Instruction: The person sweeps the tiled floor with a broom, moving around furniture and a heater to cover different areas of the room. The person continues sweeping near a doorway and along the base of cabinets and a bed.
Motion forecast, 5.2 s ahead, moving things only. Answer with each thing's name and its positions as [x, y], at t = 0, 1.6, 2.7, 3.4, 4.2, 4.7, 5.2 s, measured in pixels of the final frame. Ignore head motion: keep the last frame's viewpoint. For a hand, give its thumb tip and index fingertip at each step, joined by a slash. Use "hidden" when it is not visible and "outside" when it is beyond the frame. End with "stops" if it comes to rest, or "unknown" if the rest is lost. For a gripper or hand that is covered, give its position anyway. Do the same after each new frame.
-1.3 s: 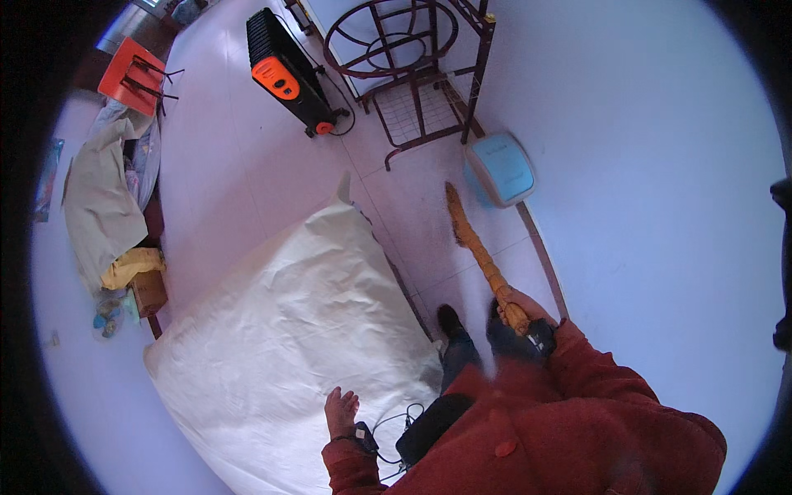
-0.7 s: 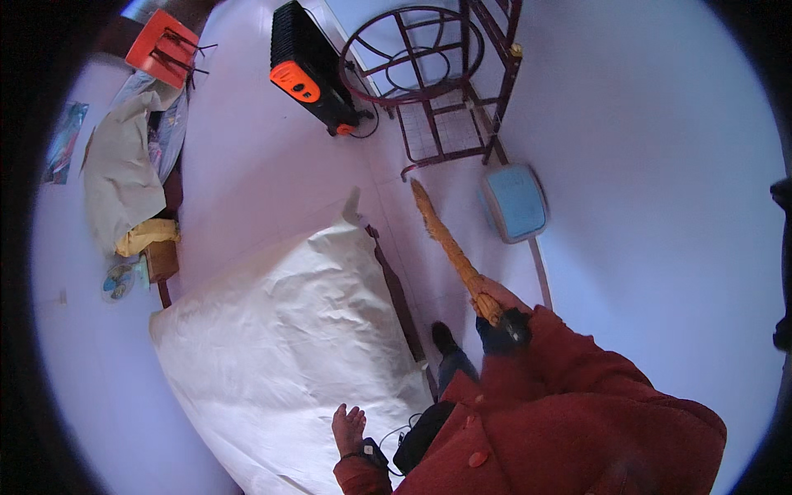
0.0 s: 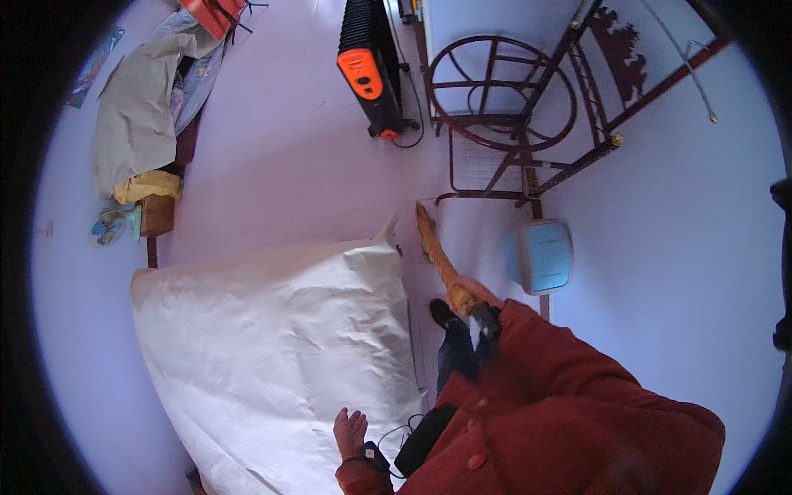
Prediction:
straw broom: [439, 259] [383, 189] [327, 166] [299, 124] [266, 194] [239, 135] [242, 152]
left hand: [341, 413]/[345, 409] [339, 381]/[346, 379] [345, 382]/[352, 378] [316, 342]/[327, 342] [277, 338]/[286, 336] [242, 302]/[250, 301] [209, 270]/[216, 270]
right hand: [450, 283]/[446, 293] [430, 178]/[422, 180] [368, 171]/[368, 171] [321, 113]/[324, 117] [285, 174]/[288, 175] [250, 134]/[256, 137] [253, 129]/[259, 134]

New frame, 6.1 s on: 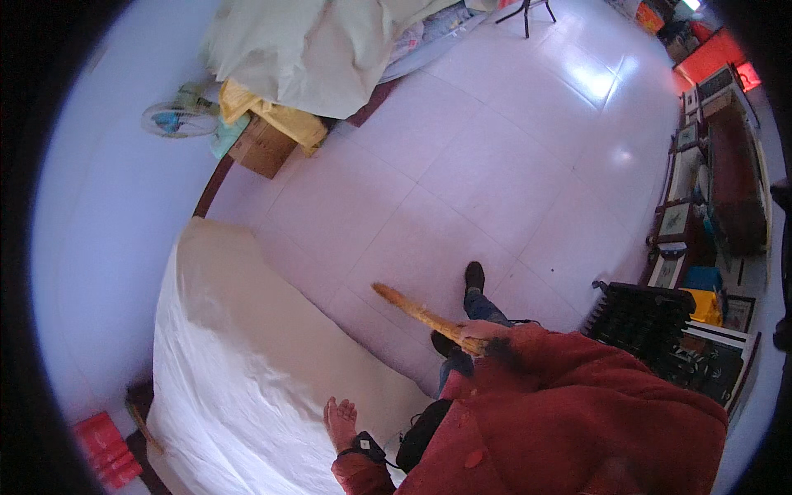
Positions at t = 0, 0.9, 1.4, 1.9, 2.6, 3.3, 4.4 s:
straw broom: [426, 317] [506, 173] [486, 211] [561, 173] [537, 310] [599, 195] [629, 223]
left hand: [330, 402]/[333, 399] [318, 256]/[321, 262] [321, 174]/[323, 180] [381, 124]/[373, 131] [481, 73]/[478, 79] [496, 65]/[490, 70] [539, 89]/[536, 91]
right hand: [461, 337]/[456, 339] [519, 214]/[514, 216] [498, 245]/[492, 247] [550, 211]/[547, 213] [524, 300]/[513, 301] [573, 203]/[571, 203] [614, 239]/[611, 237]

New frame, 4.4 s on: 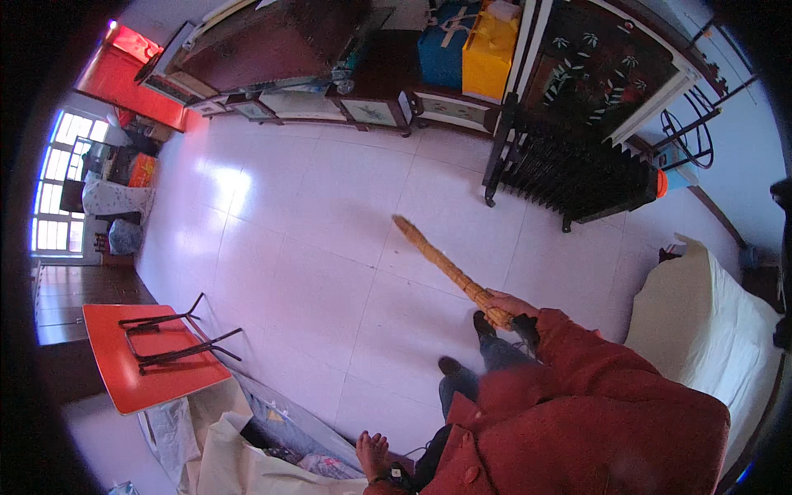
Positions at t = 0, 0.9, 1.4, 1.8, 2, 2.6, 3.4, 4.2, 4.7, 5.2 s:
straw broom: [449, 269] [389, 257] [431, 152] [420, 150] [400, 169] [413, 170] [394, 205] [384, 204] [370, 251] [400, 248]
left hand: [366, 437]/[367, 433] [337, 407]/[342, 406] [343, 393]/[353, 392] [358, 375]/[364, 377] [364, 371]/[372, 375] [398, 393]/[405, 392] [425, 382]/[432, 381] [446, 372]/[453, 371] [466, 370]/[474, 369] [491, 368]/[495, 366]
right hand: [485, 303]/[478, 294] [420, 278]/[419, 278] [442, 171]/[443, 169] [425, 180]/[429, 172] [419, 200]/[416, 188] [448, 182]/[447, 190] [420, 220]/[424, 221] [402, 207]/[407, 207] [407, 222]/[402, 227] [412, 212]/[416, 214]

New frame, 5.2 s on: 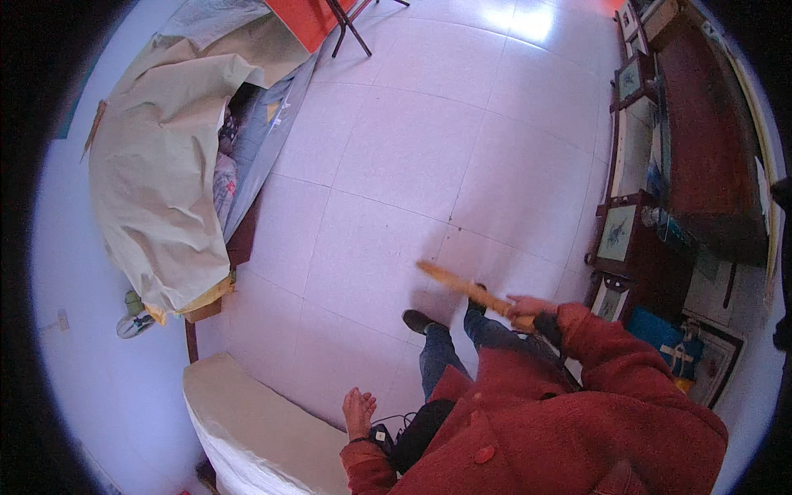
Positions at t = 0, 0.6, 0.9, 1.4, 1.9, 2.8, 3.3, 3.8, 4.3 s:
straw broom: [471, 291] [424, 264] [382, 328] [414, 207] [337, 283] [393, 127] [315, 183] [355, 128] [345, 109]
left hand: [355, 391]/[356, 388] [344, 394]/[348, 392] [338, 396]/[342, 395] [338, 396]/[341, 392] [329, 393]/[334, 391] [304, 353]/[311, 353] [269, 314]/[275, 316] [243, 279]/[250, 282] [240, 231]/[245, 235]
right hand: [507, 312]/[506, 308] [457, 303]/[448, 287] [408, 347]/[405, 342] [425, 235]/[427, 231] [361, 303]/[363, 303] [403, 144]/[406, 146] [332, 197]/[335, 200] [369, 140]/[372, 146] [358, 130]/[360, 135]

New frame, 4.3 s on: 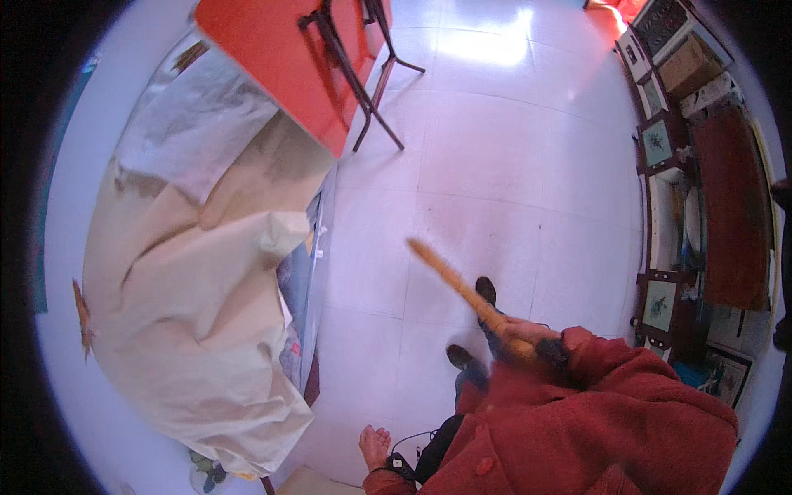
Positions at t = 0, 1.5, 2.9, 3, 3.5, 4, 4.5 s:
straw broom: [467, 293] [430, 230] [488, 137] [492, 131] [477, 174] [540, 133] [576, 186]
left hand: [368, 428]/[370, 425] [307, 313]/[310, 317] [329, 280]/[331, 285] [329, 276]/[331, 282] [335, 248]/[335, 254] [345, 218]/[344, 225] [364, 147]/[361, 157]
right hand: [503, 332]/[495, 327] [460, 250]/[460, 246] [506, 154]/[497, 162] [507, 148]/[500, 155] [506, 208]/[499, 207] [552, 159]/[548, 160] [579, 218]/[576, 222]

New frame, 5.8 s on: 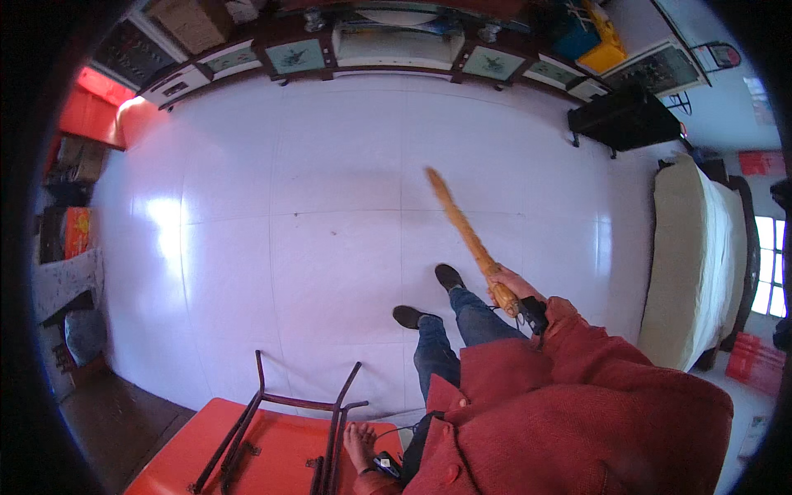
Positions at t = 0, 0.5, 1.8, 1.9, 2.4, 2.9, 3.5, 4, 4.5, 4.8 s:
straw broom: [470, 239] [465, 263] [466, 212] [448, 208] [550, 239] [538, 278] [504, 256] [589, 296] [516, 216] [510, 187]
left hand: [350, 426]/[352, 423] [347, 417]/[347, 414] [360, 383]/[354, 377] [357, 376]/[352, 371] [346, 323]/[342, 318] [325, 300]/[320, 294] [334, 275]/[331, 269] [391, 253]/[378, 254] [387, 257]/[377, 255] [351, 232]/[348, 232]
right hand: [492, 276]/[488, 270] [458, 298]/[457, 296] [469, 253]/[469, 241] [467, 248]/[460, 236] [550, 283]/[547, 277] [516, 296]/[520, 294] [503, 305]/[500, 287] [578, 297]/[574, 302] [512, 266]/[510, 258] [524, 236]/[518, 231]

